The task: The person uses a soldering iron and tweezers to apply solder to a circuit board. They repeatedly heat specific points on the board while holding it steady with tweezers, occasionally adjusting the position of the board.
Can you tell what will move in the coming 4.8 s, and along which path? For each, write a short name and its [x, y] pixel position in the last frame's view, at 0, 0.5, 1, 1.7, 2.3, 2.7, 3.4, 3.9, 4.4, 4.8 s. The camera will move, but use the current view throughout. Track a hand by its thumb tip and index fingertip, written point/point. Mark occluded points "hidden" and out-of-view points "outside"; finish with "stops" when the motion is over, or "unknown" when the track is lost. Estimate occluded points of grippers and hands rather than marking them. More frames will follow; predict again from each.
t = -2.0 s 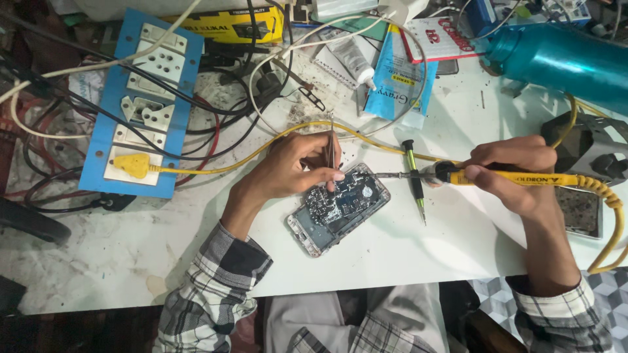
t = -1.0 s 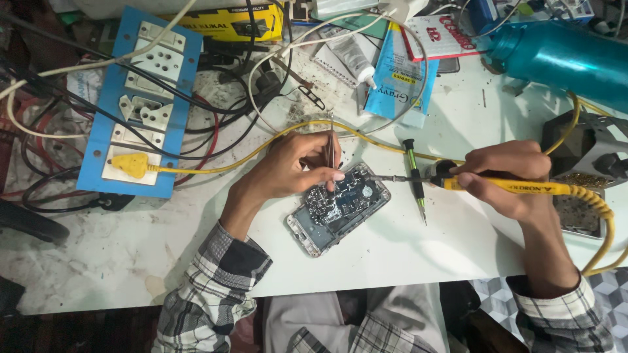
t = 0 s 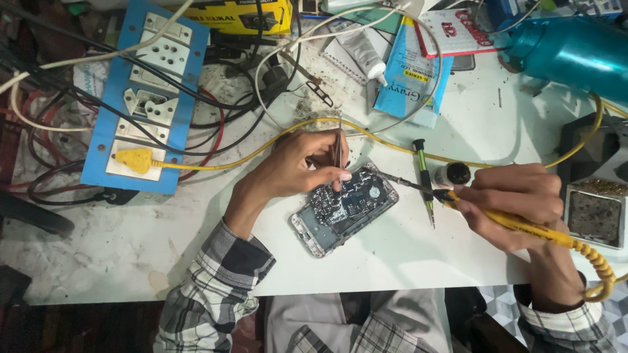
yellow soldering iron: [471, 206] [478, 198] [489, 183] [490, 175] [494, 172] [497, 170] [495, 173] [490, 177] [492, 176] [499, 177]
right hand: [463, 199]/[461, 193] [475, 190]/[470, 188] [479, 176]/[476, 175] [483, 168]/[480, 169] [487, 166]/[481, 166] [494, 165]/[486, 162] [492, 167]/[485, 167] [485, 171]/[480, 172] [486, 170]/[482, 169] [492, 170]/[486, 167]

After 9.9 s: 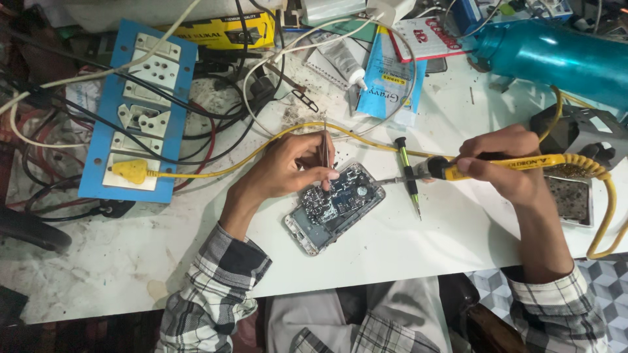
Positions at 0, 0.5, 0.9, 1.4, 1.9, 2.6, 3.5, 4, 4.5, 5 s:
yellow soldering iron: [474, 171] [474, 173] [471, 174] [468, 179] [471, 179] [470, 173] [471, 179] [470, 181] [465, 187] [461, 184]
right hand: [468, 165]/[463, 162] [470, 171]/[467, 170] [466, 171]/[464, 172] [461, 174]/[465, 180] [465, 175]/[468, 178] [462, 162]/[464, 177] [465, 172]/[466, 176] [463, 172]/[463, 179] [455, 182]/[460, 187] [453, 176]/[455, 181]

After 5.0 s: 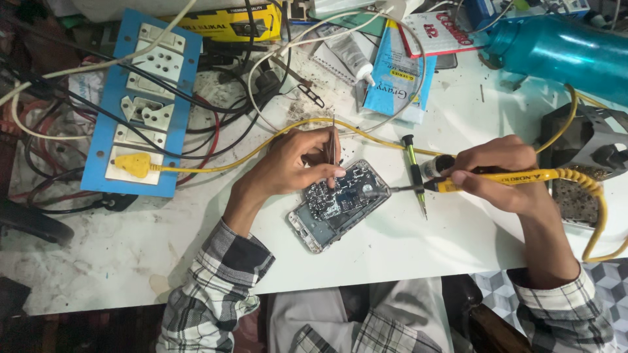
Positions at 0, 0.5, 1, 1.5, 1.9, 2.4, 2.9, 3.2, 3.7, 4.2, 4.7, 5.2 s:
yellow soldering iron: [468, 182] [471, 187] [469, 179] [471, 179] [471, 178] [458, 179] [458, 178] [454, 183] [451, 184] [454, 189] [450, 194] [450, 195]
right hand: [461, 174]/[462, 179] [460, 181]/[462, 186] [461, 169]/[458, 171] [466, 168]/[460, 170] [466, 168]/[462, 169] [449, 173]/[447, 170] [452, 169]/[446, 170] [445, 175]/[439, 172] [442, 177]/[439, 175] [446, 182]/[449, 185] [439, 185]/[442, 186] [443, 188]/[444, 188]

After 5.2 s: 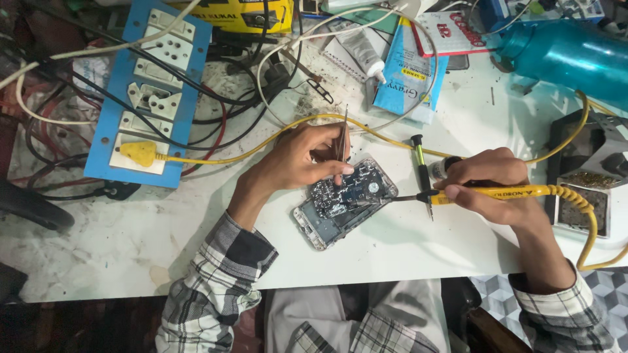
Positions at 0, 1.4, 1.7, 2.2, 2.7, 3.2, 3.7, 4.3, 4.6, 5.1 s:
yellow soldering iron: [459, 196] [483, 186] [482, 189] [484, 181] [478, 189] [483, 189] [484, 186] [485, 187] [487, 179] [487, 182]
right hand: [452, 190]/[453, 190] [483, 173]/[483, 177] [481, 184]/[477, 181] [487, 168]/[480, 177] [467, 188]/[467, 191] [483, 178]/[487, 185] [480, 174]/[485, 178] [479, 183]/[478, 184] [483, 169]/[476, 174] [481, 172]/[479, 177]

